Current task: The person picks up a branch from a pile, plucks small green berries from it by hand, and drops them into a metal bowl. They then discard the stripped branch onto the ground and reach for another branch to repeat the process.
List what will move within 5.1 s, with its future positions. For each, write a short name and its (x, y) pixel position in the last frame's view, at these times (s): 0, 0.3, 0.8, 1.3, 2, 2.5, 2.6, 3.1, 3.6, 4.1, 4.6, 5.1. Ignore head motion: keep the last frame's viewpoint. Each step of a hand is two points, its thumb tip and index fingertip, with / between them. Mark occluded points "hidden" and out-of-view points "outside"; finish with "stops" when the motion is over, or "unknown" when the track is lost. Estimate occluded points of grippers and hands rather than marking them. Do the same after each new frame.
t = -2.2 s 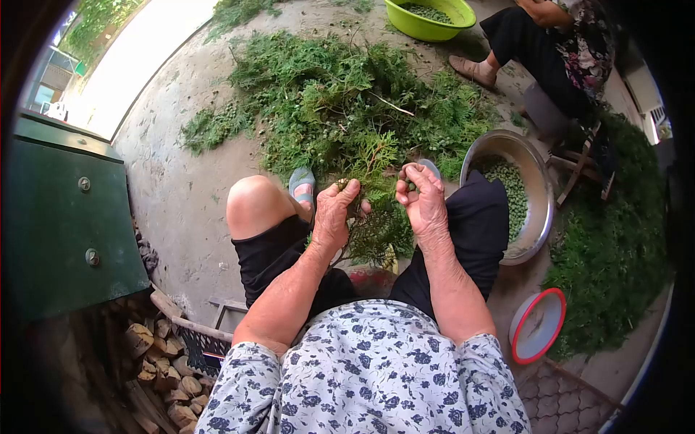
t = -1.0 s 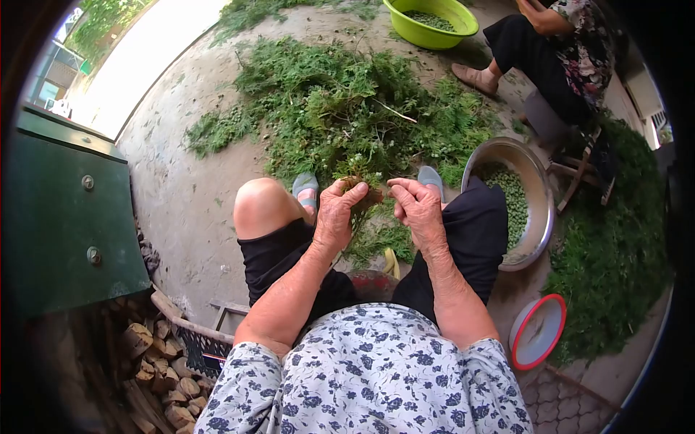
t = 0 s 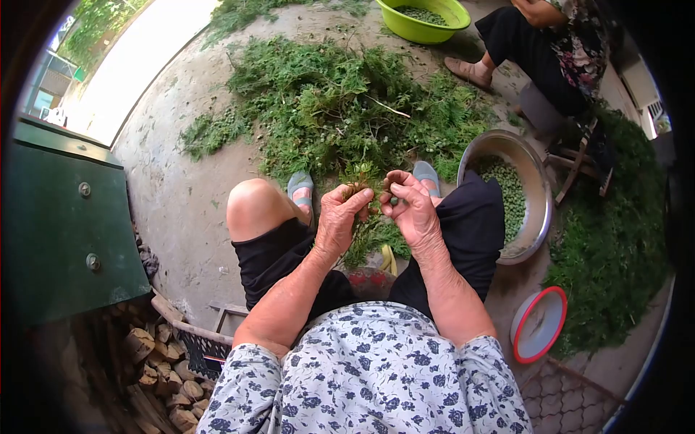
green cypress branch: (362, 206) (363, 205) (360, 206) (368, 216) (356, 220) (363, 218) (366, 217) (382, 197) (379, 177) (363, 185) (359, 207) (367, 201)
left hand: (368, 191)/(366, 197) (370, 192)/(368, 195) (370, 193)/(371, 205) (381, 204)/(380, 212) (324, 171)/(335, 182) (311, 162)/(324, 174) (308, 158)/(319, 170) (316, 140)/(330, 164) (354, 165)/(349, 158) (351, 180)/(354, 179) (362, 190)/(367, 198) (365, 196)/(363, 210)
right hand: (397, 184)/(392, 176) (379, 191)/(375, 186) (402, 175)/(396, 179) (385, 189)/(376, 193) (496, 154)/(496, 152) (533, 177)/(531, 168) (479, 179)/(474, 172) (382, 190)/(386, 194) (370, 195)/(377, 196) (372, 191)/(374, 192) (369, 187)/(373, 179) (381, 187)/(376, 191)

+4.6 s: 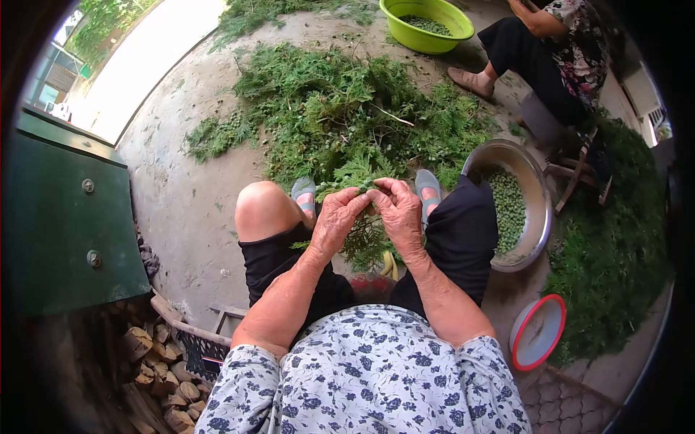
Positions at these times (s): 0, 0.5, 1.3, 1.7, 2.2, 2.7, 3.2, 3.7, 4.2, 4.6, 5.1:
green cypress branch: (364, 212) (372, 206) (370, 212) (374, 216) (374, 208) (372, 194) (371, 185) (369, 219) (371, 228) (387, 227) (405, 234)
handful of green berries: hidden hidden hidden (402, 195) hidden hidden hidden hidden hidden (479, 194) hidden
left hand: (367, 195)/(371, 203) (370, 201)/(367, 214) (379, 213)/(370, 218) (375, 214)/(364, 222) (381, 238)/(359, 237) (365, 202)/(358, 197) (364, 190)/(364, 191) (373, 205)/(369, 208) (379, 219)/(375, 218) (375, 214)/(363, 228) (390, 225)/(376, 236)
right hand: (374, 192)/(378, 185) (386, 192)/(380, 196) (379, 201)/(376, 201) (409, 180)/(406, 183) (376, 207)/(378, 209) (371, 202)/(373, 205) (365, 212)/(368, 214) (375, 201)/(373, 189) (390, 195)/(385, 198) (487, 181)/(480, 178) (533, 202)/(530, 196)

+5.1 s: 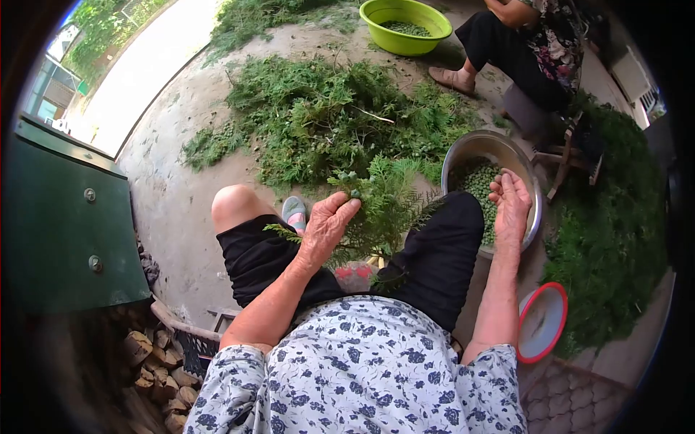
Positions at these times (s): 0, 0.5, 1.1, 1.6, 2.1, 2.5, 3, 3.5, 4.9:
green cypress branch: (375, 212) (360, 220) (363, 223) (372, 216) (372, 219) (360, 226) (356, 224) stops
left hand: (359, 203)/(347, 215) (360, 206)/(348, 218) (358, 197)/(350, 208) (361, 203)/(352, 211) (363, 201)/(357, 208) (354, 209)/(355, 210) (359, 216)/(363, 213) stops
right hand: (506, 175)/(503, 171) (364, 193)/(367, 194) (359, 192)/(358, 180) (413, 160)/(406, 158) (488, 173)/(487, 166) (370, 209)/(369, 200) (367, 207)/(364, 205) (369, 203)/(363, 205) (379, 196)/(376, 195)

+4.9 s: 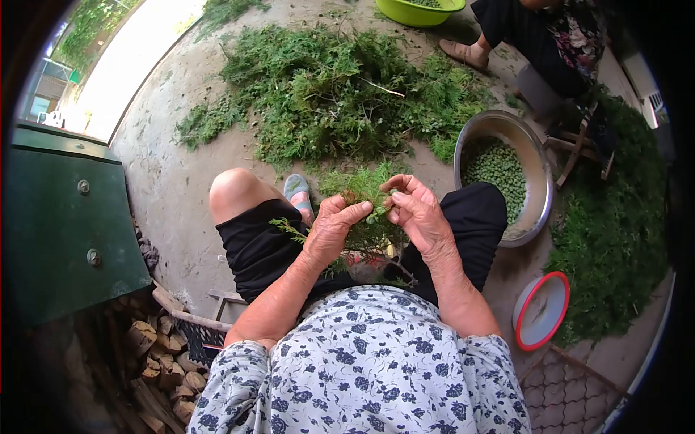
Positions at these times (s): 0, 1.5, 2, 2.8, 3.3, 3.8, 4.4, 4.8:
green cypress branch: (367, 215) (364, 217) (375, 208) (380, 177) (366, 169) (363, 164) (365, 179) (371, 179)
left hand: (370, 206)/(374, 199) (366, 206)/(367, 198) (357, 202)/(356, 194) (343, 174)/(312, 153) (395, 197)/(372, 164) (355, 179)/(364, 176) (372, 190)/(379, 186) (375, 198)/(381, 196)
right hand: (396, 187)/(393, 184) (376, 205)/(374, 204) (538, 174)/(546, 169) (403, 190)/(403, 193) (379, 201)/(382, 192) (377, 195)/(379, 181) (378, 192)/(375, 178) (385, 187)/(382, 185)

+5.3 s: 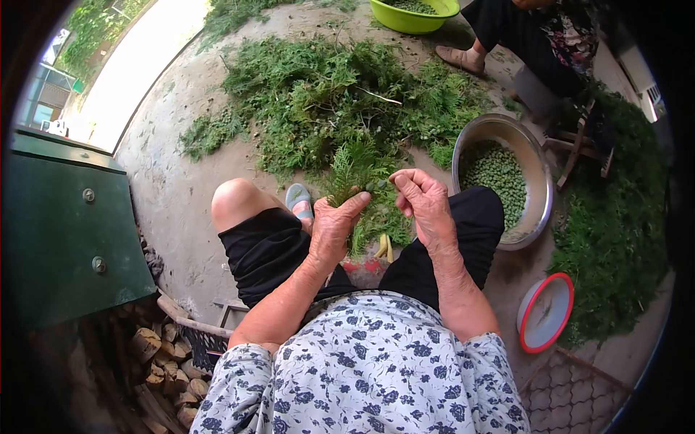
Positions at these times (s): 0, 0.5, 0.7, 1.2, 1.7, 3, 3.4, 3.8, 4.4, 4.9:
green cypress branch: (354, 184) (357, 185) (355, 185) (356, 190) (350, 177) (329, 146) (335, 209) (335, 219) (301, 190) (282, 153)
left hand: (368, 195)/(366, 188) (376, 203)/(370, 197) (371, 199)/(369, 192) (366, 202)/(364, 194) (311, 184)/(326, 182) (287, 181)/(293, 177) (282, 152)/(289, 145) (262, 107)/(270, 104) (172, 135)/(175, 132) (193, 129)/(198, 124)
right hand: (402, 177)/(396, 178) (390, 184)/(395, 181) (406, 180)/(408, 178) (415, 171)/(405, 178) (516, 165)/(519, 155) (396, 198)/(397, 190) (386, 188)/(388, 187) (371, 205)/(377, 206) (334, 173)/(339, 172) (308, 165)/(312, 166)

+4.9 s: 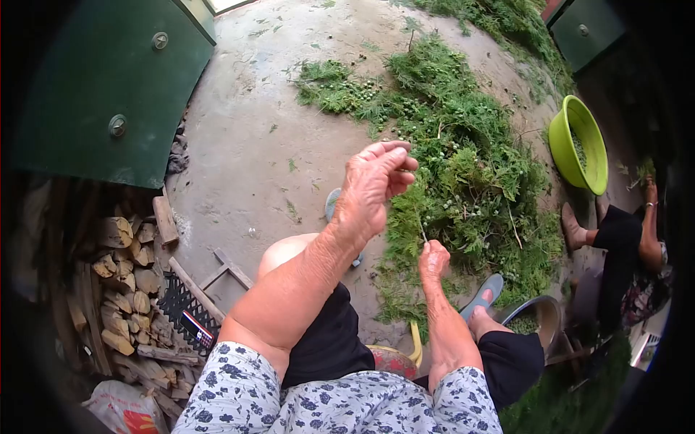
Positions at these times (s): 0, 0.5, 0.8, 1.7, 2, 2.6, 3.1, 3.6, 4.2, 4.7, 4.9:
green cypress branch: (413, 206) (465, 169) (486, 160) (273, 119) (259, 109) (303, 90) (342, 93) (412, 104) (344, 64) (332, 66) (351, 86)
small clump of cypress sprigs with berries: (337, 90) (337, 90) (337, 90) (337, 90) (337, 90) (343, 95) (358, 108) (378, 131) stops
left hand: (400, 151)/(405, 146) (483, 224)/(475, 235) (503, 216)/(496, 234) (281, 128)/(285, 132) (277, 117)/(277, 119) (315, 103)/(310, 101) (352, 123)/(360, 108) (401, 137)/(406, 116) (348, 79)/(347, 80) (334, 90)/(331, 82) (359, 107)/(360, 105)
right hand: (427, 244)/(428, 246) (480, 238)/(480, 230) (476, 253)/(496, 226) (460, 269)/(460, 257) (457, 260)/(455, 254) (464, 251)/(463, 250) (464, 254)/(462, 252) (459, 253)/(457, 250) (461, 252)/(459, 252) (465, 246)/(462, 244) (463, 252)/(460, 250)

